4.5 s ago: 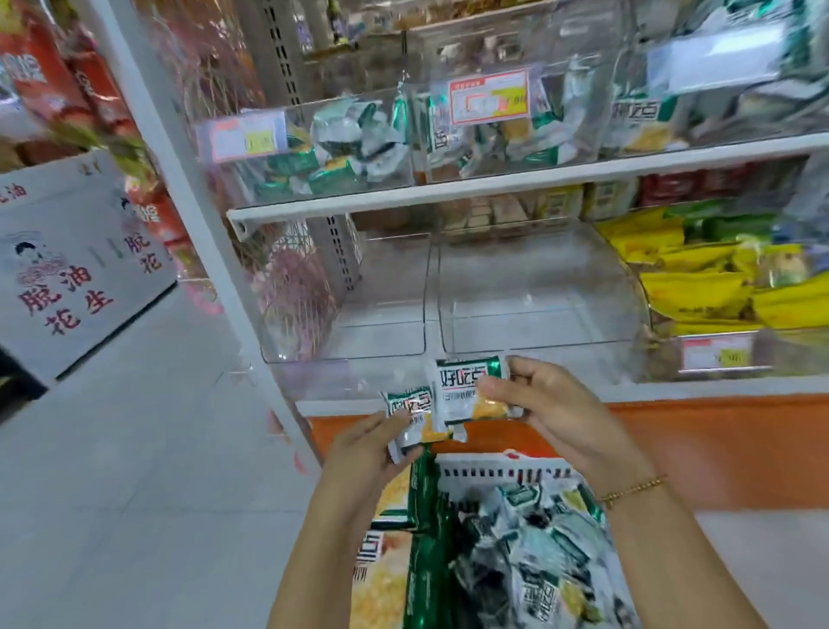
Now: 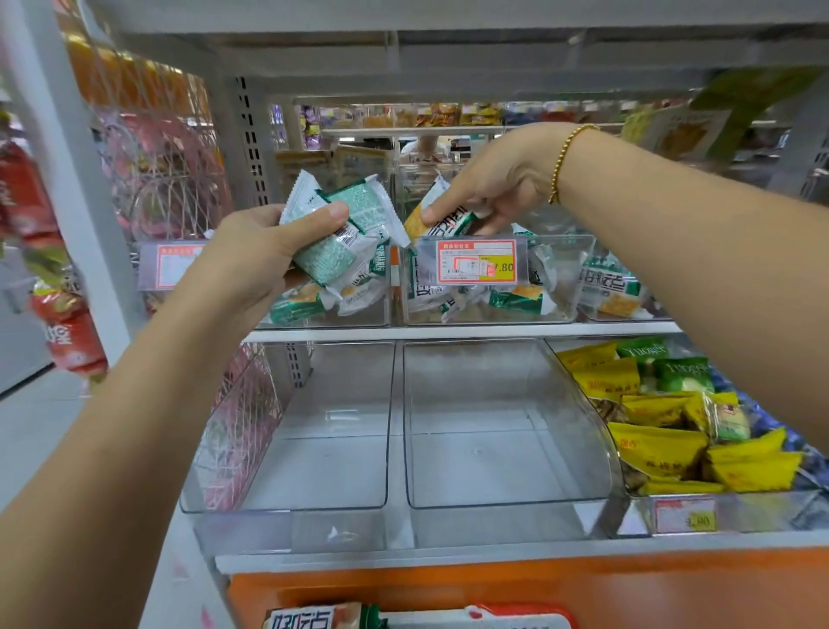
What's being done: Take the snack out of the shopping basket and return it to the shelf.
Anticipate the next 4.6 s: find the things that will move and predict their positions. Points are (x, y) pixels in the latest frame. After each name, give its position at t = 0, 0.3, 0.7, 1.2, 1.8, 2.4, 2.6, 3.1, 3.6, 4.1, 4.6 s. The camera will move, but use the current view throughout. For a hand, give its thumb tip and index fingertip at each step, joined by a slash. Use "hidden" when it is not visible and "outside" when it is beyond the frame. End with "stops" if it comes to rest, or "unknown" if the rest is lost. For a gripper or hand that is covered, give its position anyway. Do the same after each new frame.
bunch of green and white snack packets: (341, 236) (342, 243) (365, 253) outside outside hidden hidden hidden hidden hidden hidden
bunch of green and white snack packets: (438, 217) (441, 223) (474, 169) (549, 567) outside hidden hidden hidden hidden hidden hidden
large green biscuit pack: hidden hidden hidden hidden hidden (451, 236) (451, 236) (451, 236) (439, 222) (452, 203) (478, 144)
small green and white snack packet: hidden hidden hidden hidden hidden hidden hidden (322, 234) (322, 234) (321, 236) (323, 132)
left hand: (345, 207)/(343, 215) (346, 214)/(344, 223) (367, 232)/(369, 238) outside/(432, 584) outside (382, 226)/(365, 209) (366, 257)/(366, 245) (238, 214)/(227, 235) (215, 218)/(213, 218) (335, 240)/(331, 216) (342, 144)/(318, 123)
right hand: (425, 205)/(433, 208) (426, 214)/(434, 215) (458, 158)/(488, 160) (520, 550)/(598, 543) outside (464, 181)/(474, 177) (440, 209)/(456, 193) (425, 249)/(425, 226) (434, 237)/(435, 210) (444, 206)/(449, 163) (482, 187)/(498, 134)

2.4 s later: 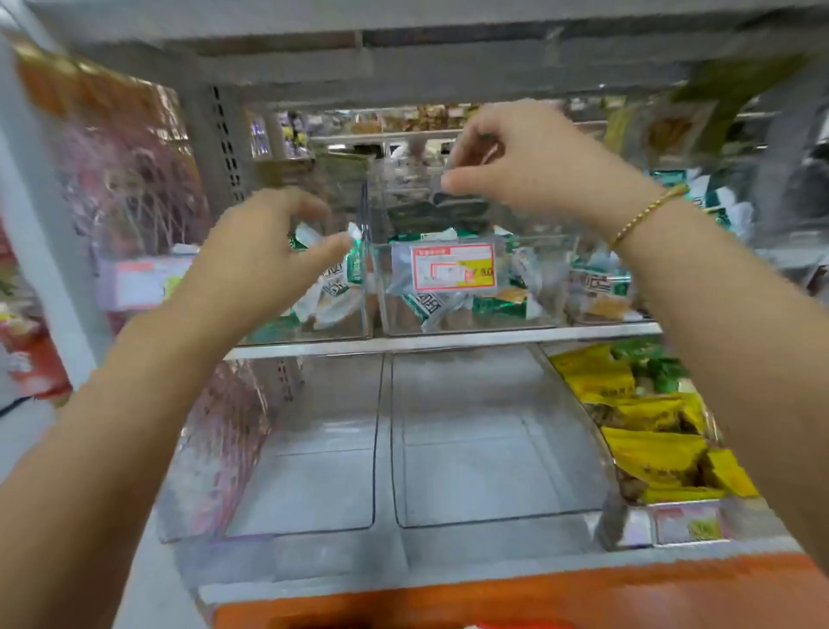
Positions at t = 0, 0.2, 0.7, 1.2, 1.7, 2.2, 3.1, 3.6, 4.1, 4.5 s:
large green biscuit pack: (447, 237) (447, 237) (447, 237) (419, 224) (428, 204) (437, 141) outside outside outside outside
small green and white snack packet: hidden hidden (296, 241) (296, 241) (296, 243) (276, 135) hidden hidden hidden hidden
left hand: (350, 231)/(333, 214) (337, 265)/(338, 251) (203, 224)/(191, 246) (180, 229)/(178, 229) (310, 248)/(307, 223) (298, 147)/(272, 125) outside outside outside outside
right hand: (434, 182)/(445, 177) (417, 211)/(435, 195) (406, 253)/(407, 229) (415, 240)/(415, 213) (422, 208)/(425, 164) (452, 186)/(465, 130) outside outside/(393, 614) outside outside

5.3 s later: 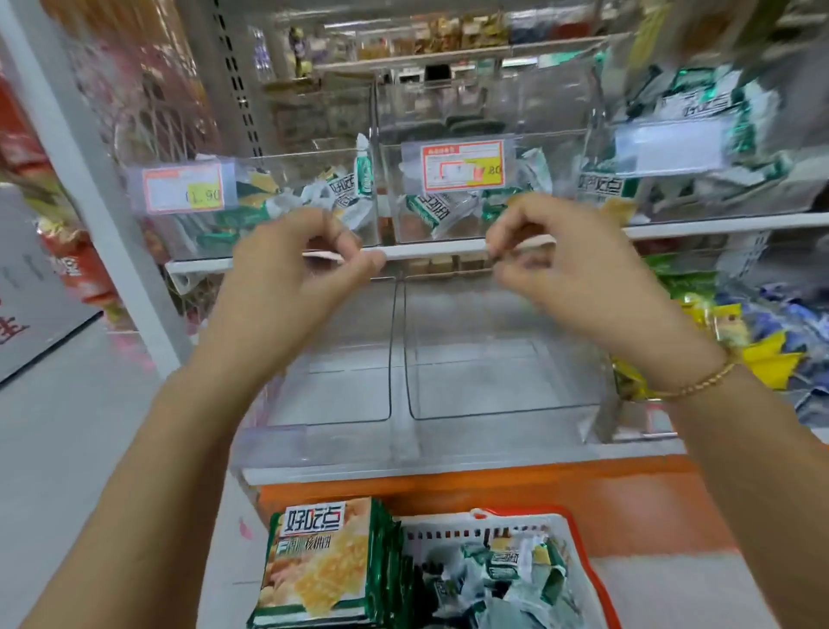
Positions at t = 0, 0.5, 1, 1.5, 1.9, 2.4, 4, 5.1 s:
bunch of green and white snack packets: (437, 211) (437, 211) (438, 139) (425, 138) (420, 187) (419, 154) (420, 75) (554, 505)
small green and white snack packet: hidden (228, 150) (228, 150) (228, 150) (228, 150) (228, 150) (243, 144) (449, 565)
left hand: (389, 250)/(359, 265) (402, 160)/(384, 97) (394, 168)/(377, 89) (391, 165)/(375, 85) (391, 163)/(373, 80) (378, 119)/(364, 91) (234, 184)/(219, 170) (463, 588)/(447, 580)
right hand: (501, 276)/(489, 261) (470, 138)/(465, 107) (447, 168)/(438, 165) (429, 130)/(432, 139) (431, 170)/(431, 181) (430, 170)/(416, 165) (421, 88)/(437, 38) (544, 507)/(562, 467)

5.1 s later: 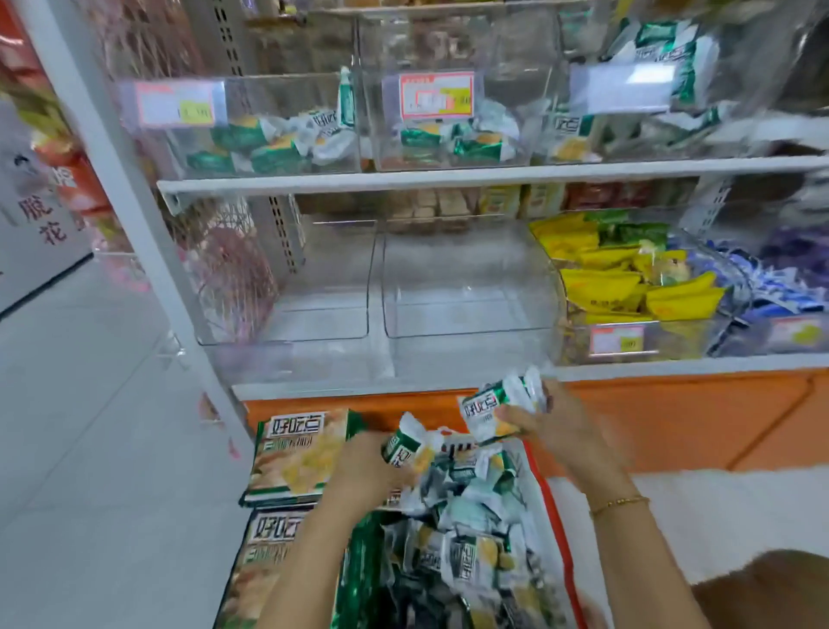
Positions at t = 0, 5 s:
left hand: (423, 472)/(410, 467) (267, 10)/(283, 53)

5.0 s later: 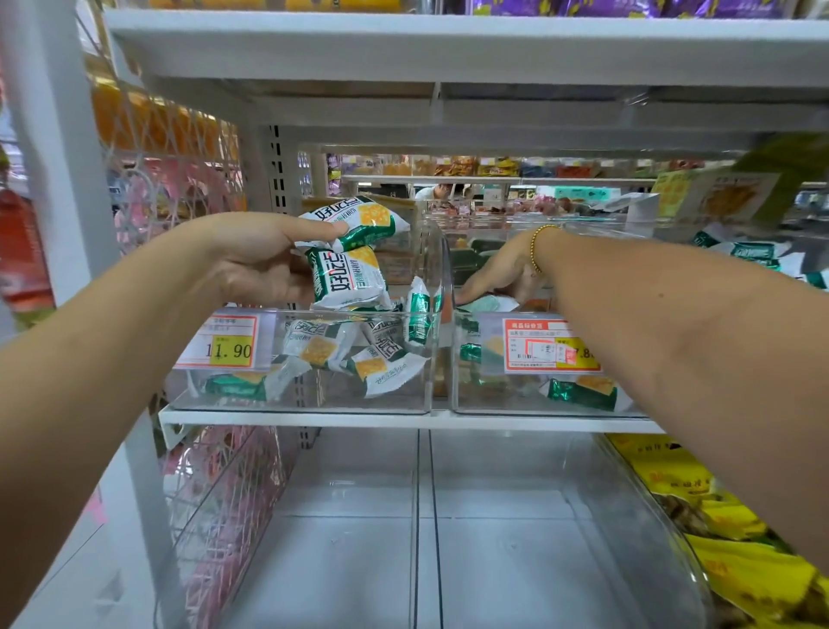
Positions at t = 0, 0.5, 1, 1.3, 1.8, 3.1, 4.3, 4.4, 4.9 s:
bunch of green and white snack packets: (350, 253) (354, 251) (360, 226) (409, 402) outside hidden hidden hidden hidden
bunch of green and white snack packets: hidden hidden (492, 237) (572, 193) outside hidden hidden hidden hidden
bunch of green and white snack packets: hidden hidden hidden hidden hidden hidden (749, 299) (767, 284) (716, 297)
bunch of green and white snack packets: hidden hidden hidden hidden hidden (811, 289) outside outside outside
left hand: (344, 234)/(345, 255) (346, 228)/(347, 246) (349, 200)/(366, 216) (420, 385)/(417, 369) outside (721, 335)/(686, 303) (766, 305)/(735, 289) (788, 282)/(747, 270) (753, 326)/(713, 300)

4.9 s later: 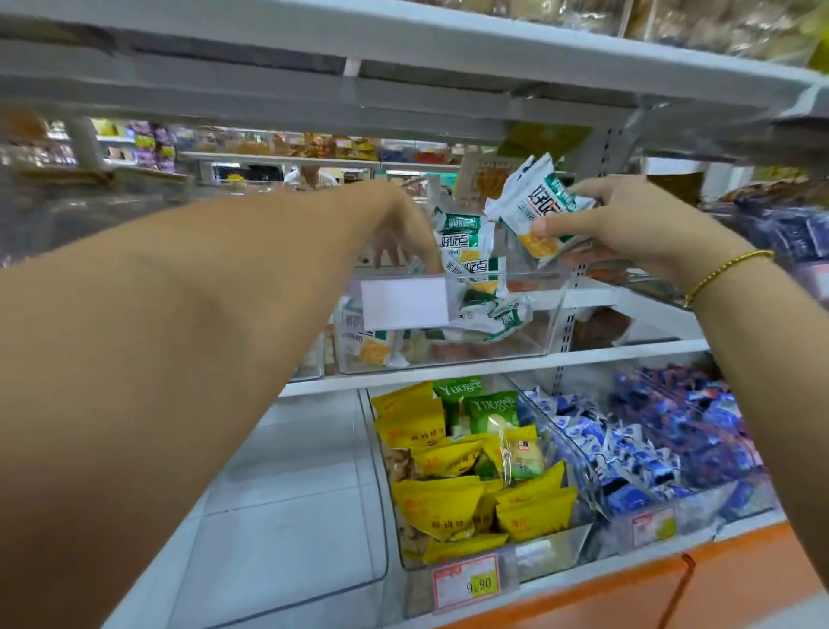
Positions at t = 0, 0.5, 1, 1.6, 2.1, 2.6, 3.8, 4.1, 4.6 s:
bunch of green and white snack packets: (421, 263) (429, 250) (337, 333) outside hidden hidden hidden hidden hidden
bunch of green and white snack packets: (538, 208) (532, 202) (491, 397) outside hidden hidden hidden hidden hidden
bunch of green and white snack packets: hidden hidden (450, 244) (450, 244) (450, 244) (450, 244) (442, 245) (436, 242) (216, 144)
left hand: (437, 287)/(430, 266) (452, 263)/(442, 238) (364, 379)/(313, 342) outside outside (350, 284)/(352, 213) (345, 260)/(327, 195) (309, 241)/(315, 216) outside
right hand: (529, 226)/(541, 203) (520, 225)/(524, 208) (493, 465)/(477, 387) outside (264, 628)/outside (449, 259)/(465, 223) (437, 273)/(471, 251) (430, 268)/(462, 239) (169, 155)/(221, 141)

